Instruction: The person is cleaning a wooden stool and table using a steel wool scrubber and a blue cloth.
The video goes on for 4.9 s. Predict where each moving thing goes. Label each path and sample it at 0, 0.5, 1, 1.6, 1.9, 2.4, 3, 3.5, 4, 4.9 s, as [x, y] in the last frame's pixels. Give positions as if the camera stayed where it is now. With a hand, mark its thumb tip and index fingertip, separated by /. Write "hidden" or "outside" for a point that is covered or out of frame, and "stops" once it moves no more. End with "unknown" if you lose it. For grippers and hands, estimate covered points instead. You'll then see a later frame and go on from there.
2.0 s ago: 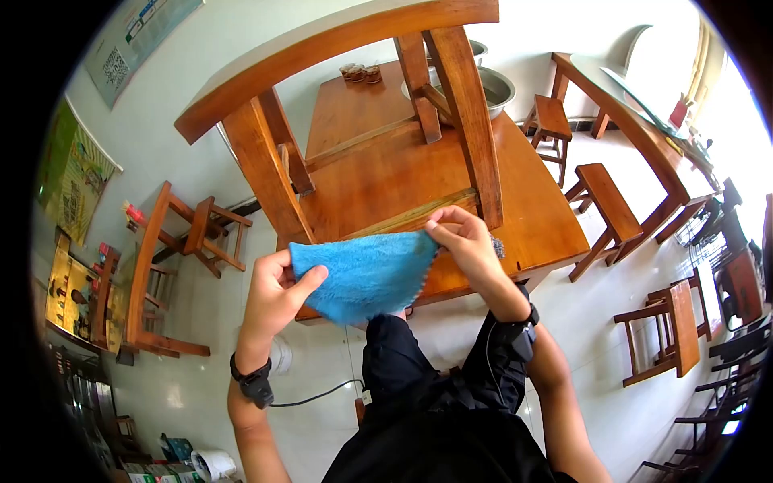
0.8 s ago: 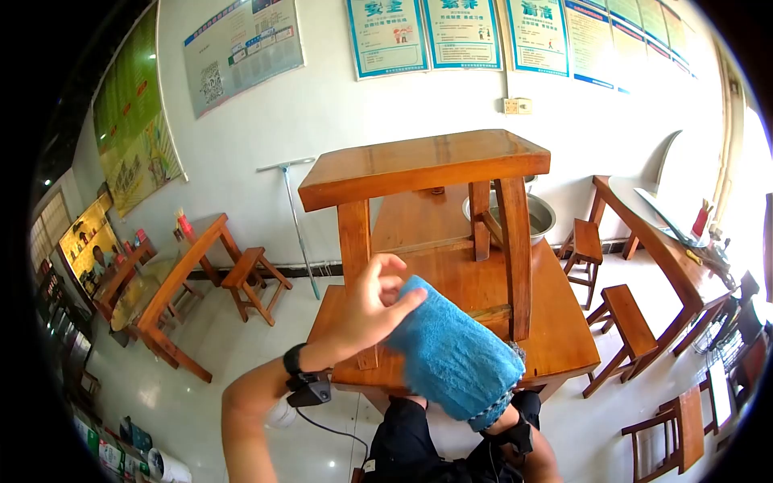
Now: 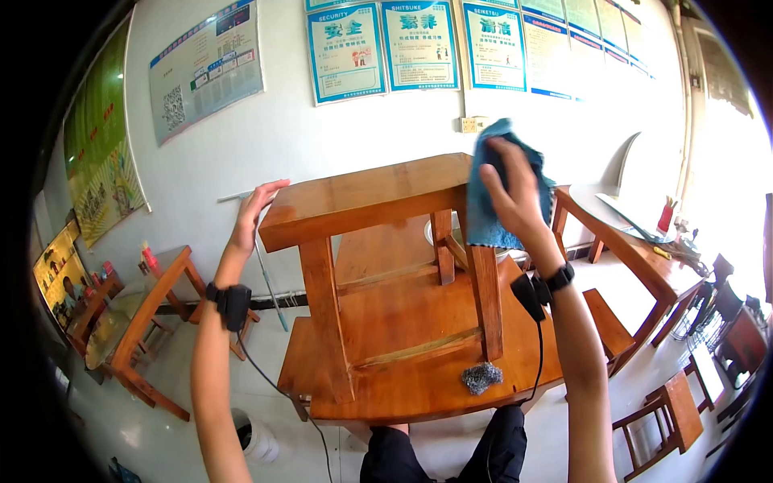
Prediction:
blue cloth: [501, 193] [484, 200] [469, 190] [395, 188] [368, 203] [361, 213] [359, 214] [350, 214] [440, 201] [333, 220]
left hand: [259, 181]/[285, 175] [276, 196]/[281, 173] [276, 196]/[276, 180] [275, 190]/[281, 189] [278, 190]/[279, 187] [276, 189]/[278, 190] [274, 189]/[279, 187] [274, 191]/[278, 184] stops
right hand: [483, 165]/[491, 137] [451, 173]/[449, 170] [416, 169]/[415, 166] [331, 176]/[343, 175] [298, 183]/[304, 192] [313, 191]/[318, 183] [292, 224]/[296, 205] [312, 237]/[289, 211] [411, 214]/[392, 197] [315, 243]/[283, 224]

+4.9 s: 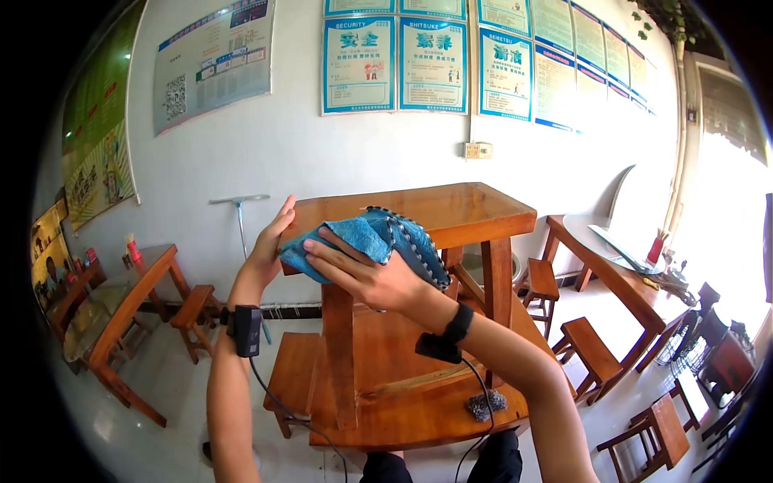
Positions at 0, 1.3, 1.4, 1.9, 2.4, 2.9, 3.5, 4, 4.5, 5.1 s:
blue cloth: [368, 245] [503, 230] [500, 226] [505, 199] [555, 250] [511, 283] [512, 345] [513, 360] [519, 374] [526, 381]
wooden stool: [423, 223] [423, 223] [423, 223] [423, 223] [423, 223] [423, 223] [404, 228] [406, 220] [406, 218] [405, 209]
right hand: [344, 268]/[314, 245] [468, 199]/[459, 184] [461, 199]/[450, 184] [475, 182]/[480, 187] [554, 201]/[547, 207] [514, 237]/[503, 233] [500, 326]/[507, 312] [494, 362]/[508, 338] [497, 379]/[513, 351] [511, 380]/[522, 359]

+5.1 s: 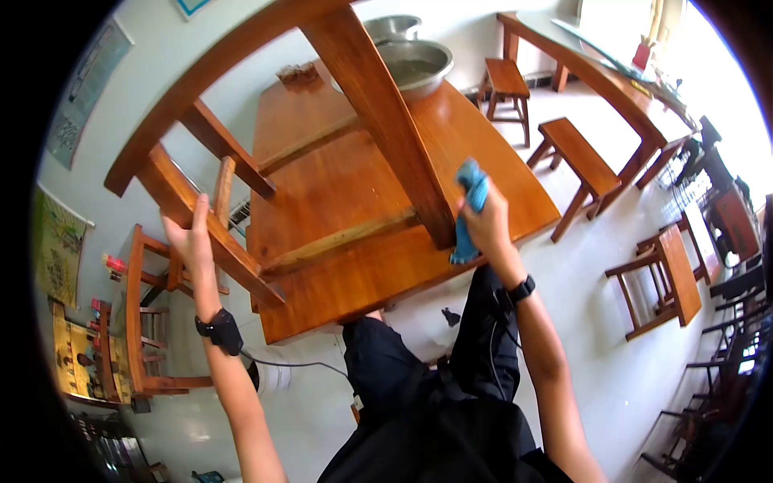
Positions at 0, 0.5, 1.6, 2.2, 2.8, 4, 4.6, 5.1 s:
blue cloth: [471, 205] [481, 187] [493, 198] stops
steel wool scrubber: [451, 316] [451, 316] [445, 341] [457, 324] [452, 317] [476, 219] [474, 189] [455, 203]
wooden stool: [223, 54] [246, 53] stops
left hand: [199, 190]/[182, 186] [201, 206]/[167, 206] [447, 342]/[445, 343] [458, 331]/[453, 332] [450, 319]/[447, 315] [228, 213]/[210, 204] [225, 211]/[205, 208] [214, 204]/[210, 199]
right hand: [446, 206]/[462, 173] [464, 186]/[498, 175] [525, 309]/[535, 310] [509, 304]/[520, 300] [457, 291]/[450, 305] [462, 217]/[468, 198] [464, 194]/[479, 175] [438, 216]/[446, 191]

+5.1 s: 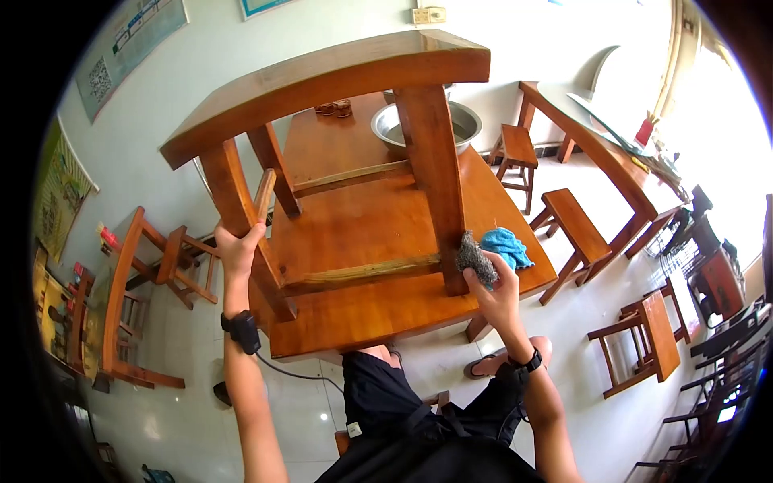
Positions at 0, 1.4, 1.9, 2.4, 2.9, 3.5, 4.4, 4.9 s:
steel wool scrubber: [476, 260] [453, 115] [458, 112] [462, 109] [466, 107] [458, 129] [465, 126] [481, 128]
left hand: [258, 216]/[255, 210] [246, 221]/[237, 209] [258, 224]/[248, 215] [257, 221]/[247, 214] [256, 220]/[247, 212] [253, 221]/[247, 201] stops
right hand: [464, 269]/[473, 249] [446, 122]/[453, 115] [444, 131]/[451, 124] [456, 137]/[463, 130] [459, 130]/[464, 124] [463, 126]/[459, 128] [458, 133]/[459, 126] [474, 133]/[475, 129]

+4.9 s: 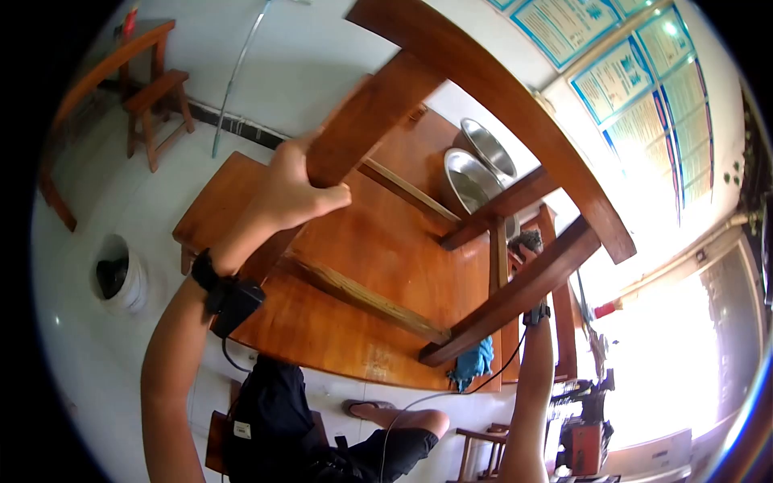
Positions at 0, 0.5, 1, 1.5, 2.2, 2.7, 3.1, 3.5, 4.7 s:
steel wool scrubber: [528, 243] [512, 341] [473, 358] [470, 340] [489, 351] [494, 350] [494, 353] [496, 352] [585, 271]
left hand: [344, 184]/[343, 149] [343, 175]/[339, 156] [350, 171]/[342, 152] [347, 169]/[344, 151] [341, 162]/[333, 147] stops
right hand: [521, 242]/[522, 237] [507, 345]/[508, 329] [458, 353]/[476, 350] [462, 334]/[478, 333] [475, 354]/[483, 344] [478, 354]/[489, 339] [480, 357]/[494, 337] [487, 360]/[500, 335] [576, 278]/[592, 269]

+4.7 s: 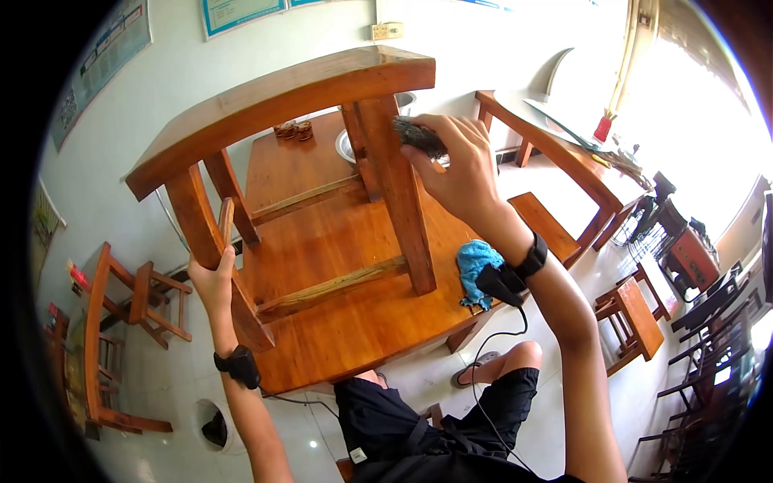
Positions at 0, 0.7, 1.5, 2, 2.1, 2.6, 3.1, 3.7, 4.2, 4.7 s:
steel wool scrubber: [418, 136] [386, 163] [409, 227] [404, 234] [397, 208] [392, 189] [393, 204] [391, 162] [383, 117] [386, 154]
right hand: [416, 150]/[424, 128] [402, 169]/[388, 151] [419, 229]/[414, 215] [409, 238]/[400, 227] [408, 227]/[402, 213] [397, 199]/[394, 185] [397, 198]/[393, 189] [399, 161]/[397, 136] [395, 134]/[394, 100] [395, 148]/[387, 133]

